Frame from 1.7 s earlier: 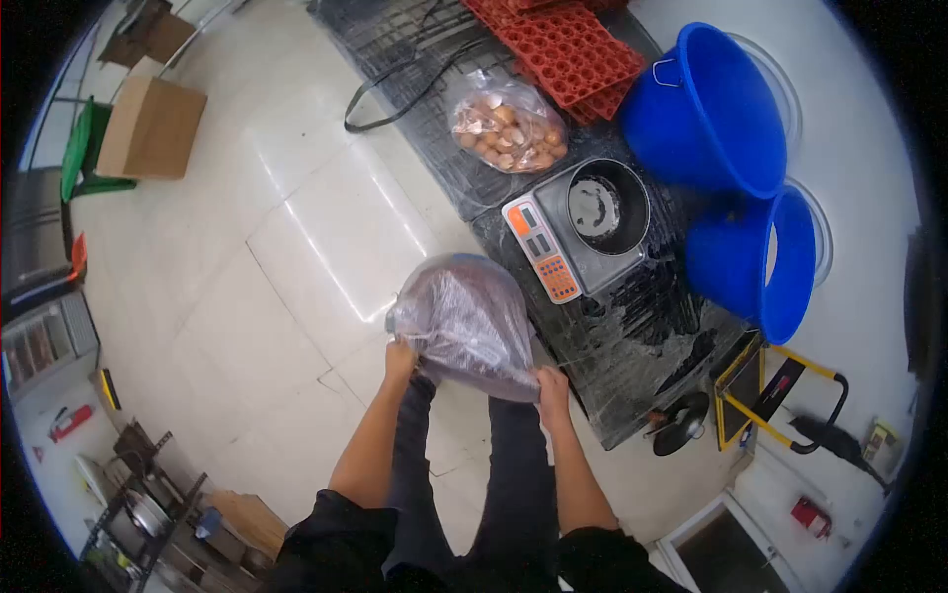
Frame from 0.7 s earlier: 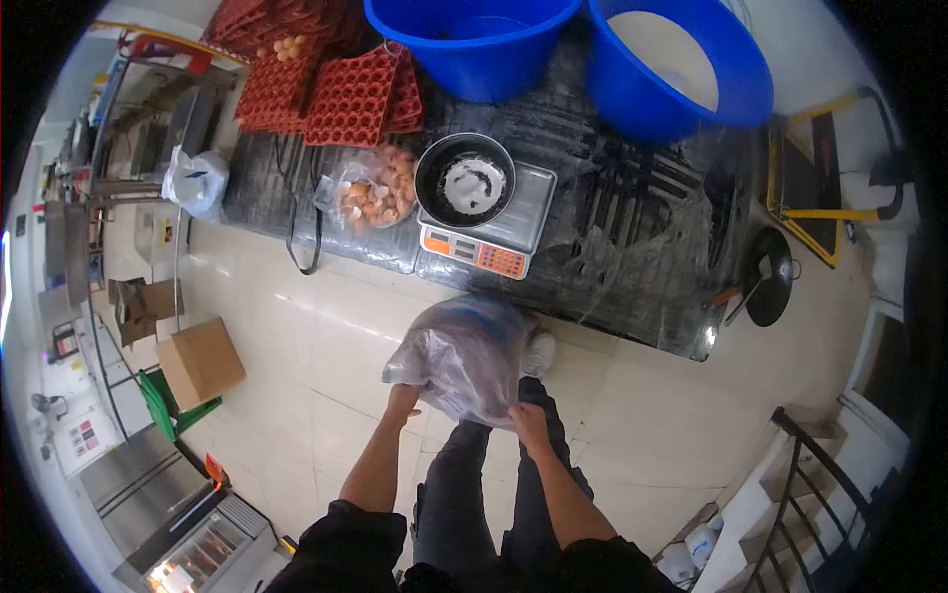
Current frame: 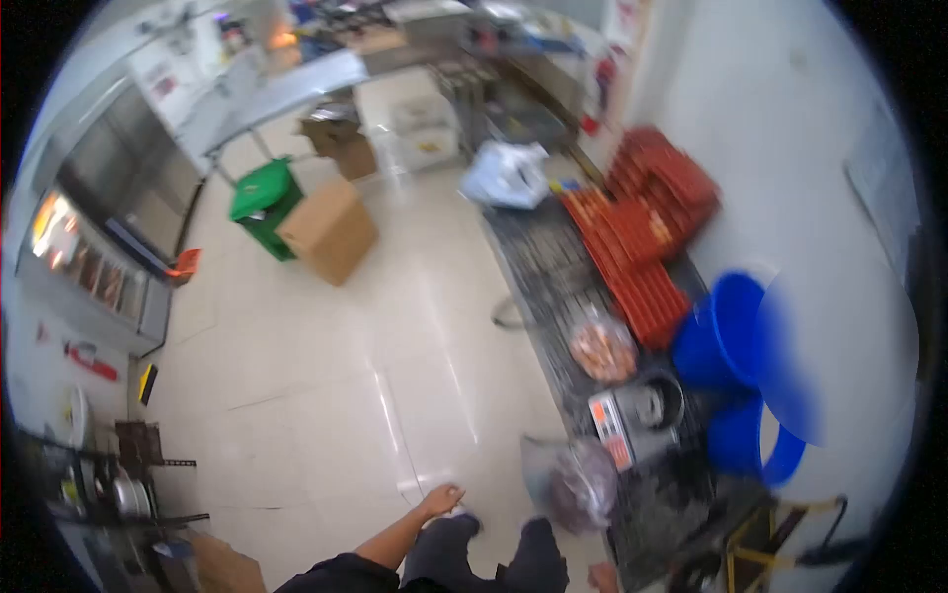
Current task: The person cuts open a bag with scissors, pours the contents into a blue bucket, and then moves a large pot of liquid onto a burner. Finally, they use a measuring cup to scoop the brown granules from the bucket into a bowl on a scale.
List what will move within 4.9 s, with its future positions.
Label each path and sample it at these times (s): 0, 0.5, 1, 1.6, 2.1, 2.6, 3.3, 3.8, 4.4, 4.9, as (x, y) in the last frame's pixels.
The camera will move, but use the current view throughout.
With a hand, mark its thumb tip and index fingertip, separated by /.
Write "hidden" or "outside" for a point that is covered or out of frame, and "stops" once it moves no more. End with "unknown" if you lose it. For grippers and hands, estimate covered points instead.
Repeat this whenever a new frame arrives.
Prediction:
left hand: (464, 491)/(459, 493) (251, 527)/(256, 529) unknown
right hand: (589, 562)/(589, 567) (424, 400)/(425, 408) unknown

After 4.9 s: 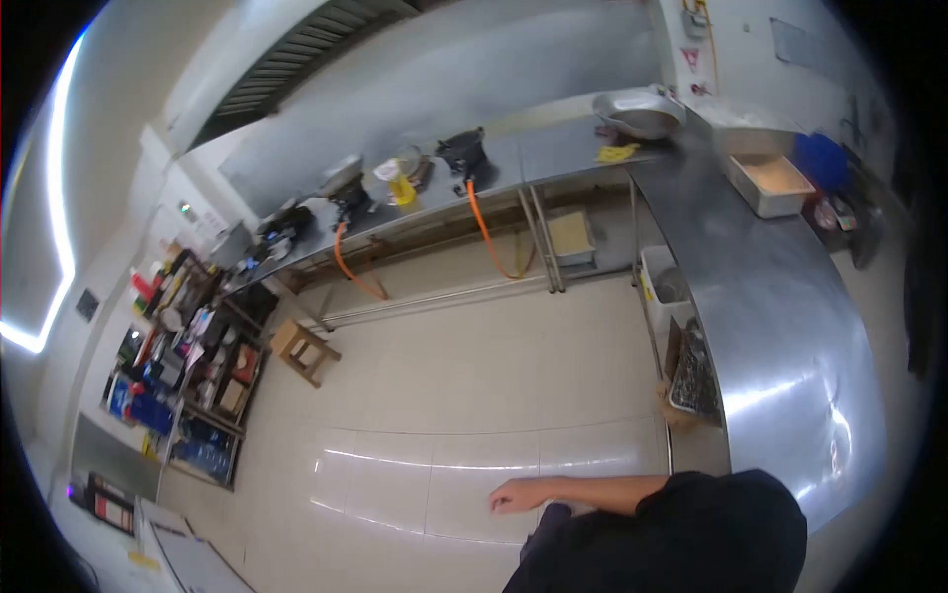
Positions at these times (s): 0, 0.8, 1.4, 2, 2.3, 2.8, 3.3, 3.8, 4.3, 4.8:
large two-handled metal wok of dark oil: (638, 114) (638, 114) (638, 114) (641, 129) (642, 137) (638, 122) (634, 116) stops
clip-on dial thermometer: hidden (597, 112) (597, 112) (597, 112) (597, 112) (599, 105) (597, 99) (596, 99) (594, 97) (587, 96)

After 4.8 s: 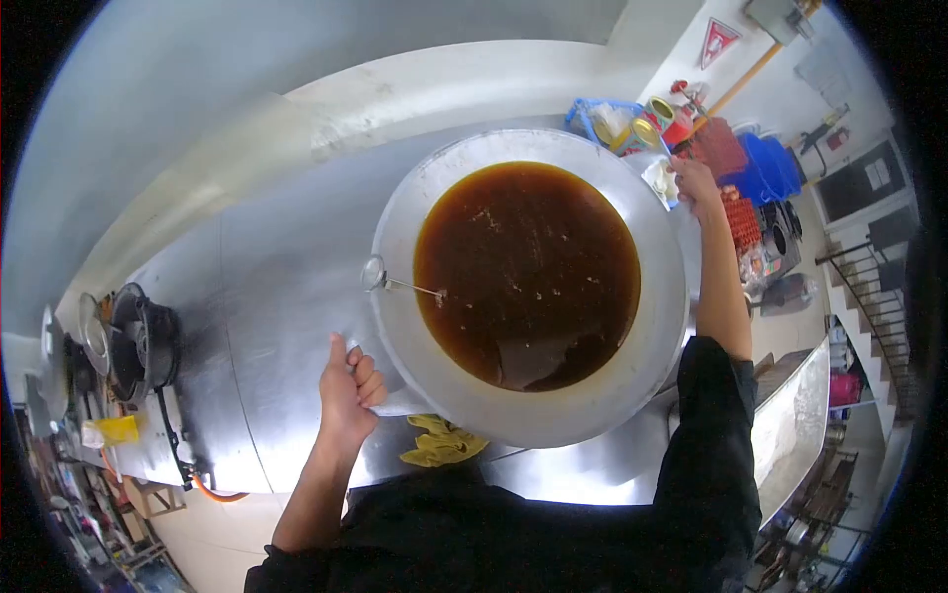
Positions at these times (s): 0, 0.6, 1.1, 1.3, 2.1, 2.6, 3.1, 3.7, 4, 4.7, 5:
large two-handled metal wok of dark oil: (529, 282) (381, 299) (177, 335) (135, 357) (108, 354) (108, 334) (108, 357) (65, 407) (70, 417) (79, 425) (76, 442)
clip-on dial thermometer: (373, 274) (203, 346) (96, 396) (78, 411) (62, 389) (56, 358) (64, 396) (54, 430) (58, 440) (72, 454) (81, 476)
left hand: (332, 335)/(352, 363) (192, 408)/(211, 431) (91, 454)/(100, 468) (74, 462)/(81, 473) (63, 422)/(66, 430) (59, 385)/(62, 395) (68, 430)/(72, 436) (71, 445)/(75, 447) (107, 477)/(111, 469) (181, 480)/(156, 471) (183, 481)/(156, 473)
right hand: (671, 156)/(669, 171) (520, 69)/(528, 83) (200, 89)/(210, 96) (129, 141)/(139, 144) (101, 194)/(107, 199) (108, 185)/(114, 191) (100, 198)/(107, 203) (77, 223)/(84, 202) (47, 404)/(46, 383) (91, 477)/(82, 465) (102, 491)/(92, 479)

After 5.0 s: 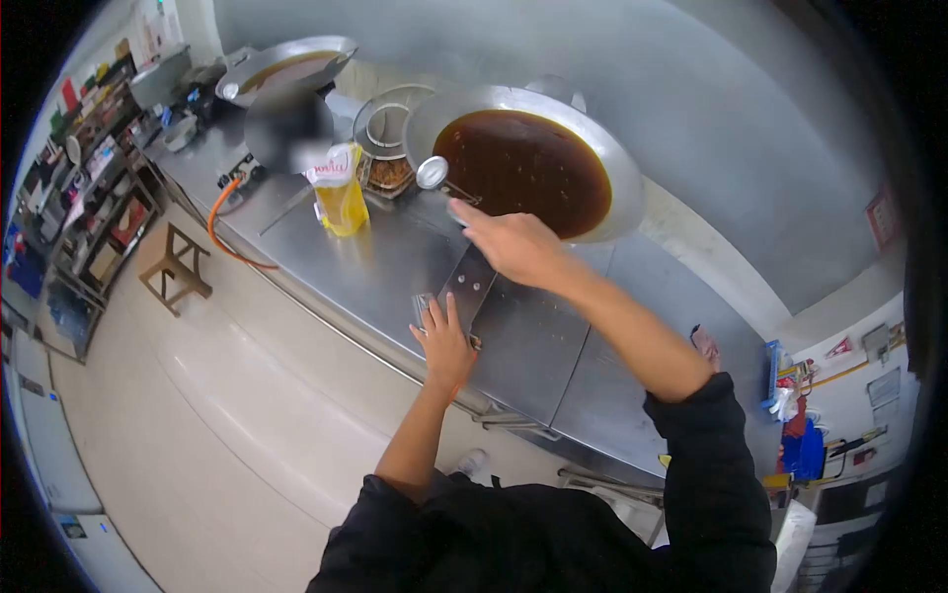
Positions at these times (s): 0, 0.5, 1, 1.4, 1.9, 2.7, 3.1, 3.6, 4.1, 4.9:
clip-on dial thermometer: (432, 172) (472, 201) (489, 205) (534, 222) (563, 230) (605, 232) (604, 230) (611, 228) (603, 234) (627, 225)
left hand: (474, 338)/(447, 298) (466, 331)/(443, 297) (468, 334)/(445, 294) (469, 328)/(448, 293) (471, 330)/(450, 294) (470, 330)/(452, 295) (467, 328)/(452, 291) stops
right hand: (472, 235)/(460, 204) (550, 263)/(528, 232) (546, 245)/(558, 245) (598, 251)/(603, 247) (624, 255)/(625, 247) (656, 239)/(650, 229) (659, 239)/(653, 230) (661, 231)/(656, 223) (648, 219)/(663, 235) (668, 206)/(682, 218)

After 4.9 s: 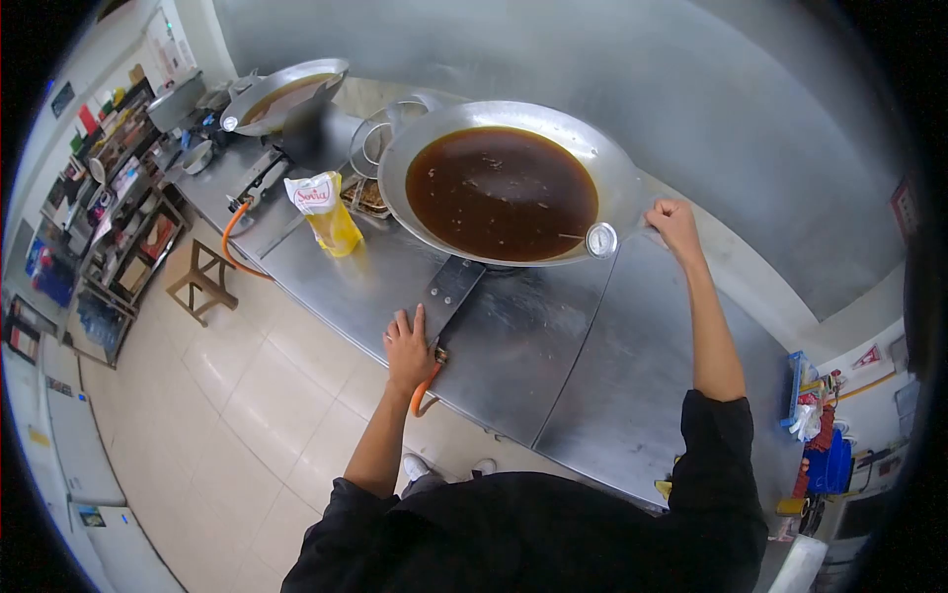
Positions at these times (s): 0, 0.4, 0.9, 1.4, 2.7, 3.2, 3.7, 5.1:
large two-handled metal wok of dark oil: (507, 185) (503, 181) (498, 167) stops
clip-on dial thermometer: (601, 239) (599, 232) (599, 237) (470, 244) hidden hidden hidden hidden
left hand: (433, 344)/(419, 308) (445, 348)/(427, 314) (445, 350)/(425, 315) (386, 402)/(368, 378) (202, 474)/(204, 478) (144, 411)/(147, 416) (119, 342)/(122, 347) (103, 272)/(105, 272)
right hand: (649, 214)/(666, 226) (644, 205)/(658, 217) (619, 220)/(618, 210) (476, 244)/(473, 233) (137, 261)/(134, 253) (214, 301)/(217, 304) (172, 287)/(174, 289) (128, 324)/(128, 329)

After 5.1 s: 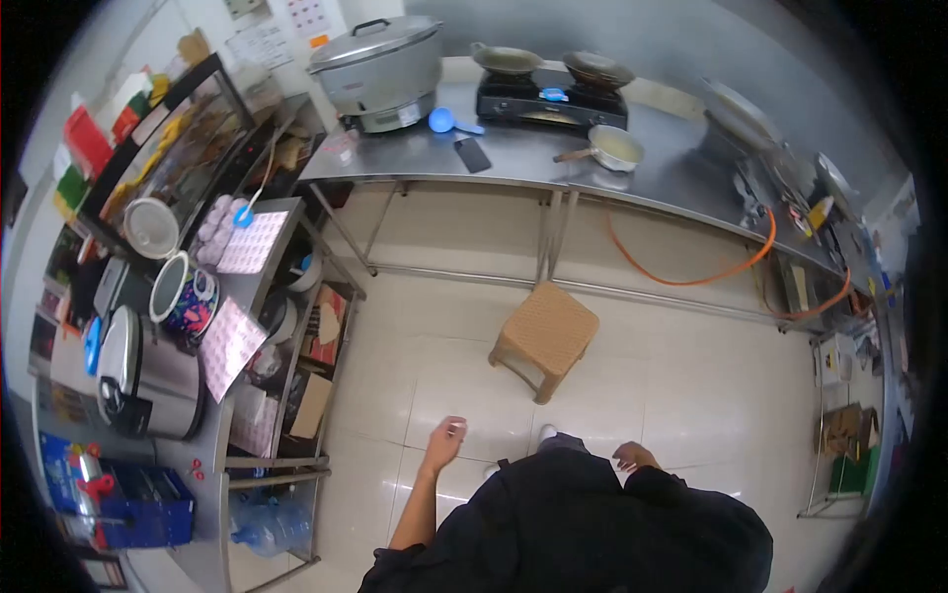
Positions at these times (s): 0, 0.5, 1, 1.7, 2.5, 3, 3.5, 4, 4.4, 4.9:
red-handled scissors: (195, 470) (195, 470) (195, 470) (195, 470) hidden hidden hidden outside outside hidden
left hand: (460, 430)/(459, 425) (408, 592)/(411, 592) (661, 424)/(664, 428) (612, 551)/(614, 549) (377, 573)/(383, 574) (499, 506)/(506, 493) outside outside outside unknown
right hand: (611, 454)/(614, 461) (501, 354)/(504, 354) (370, 482)/(371, 482) (433, 467)/(434, 466) (198, 498)/(189, 494) (277, 592)/(268, 592) outside outside outside unknown

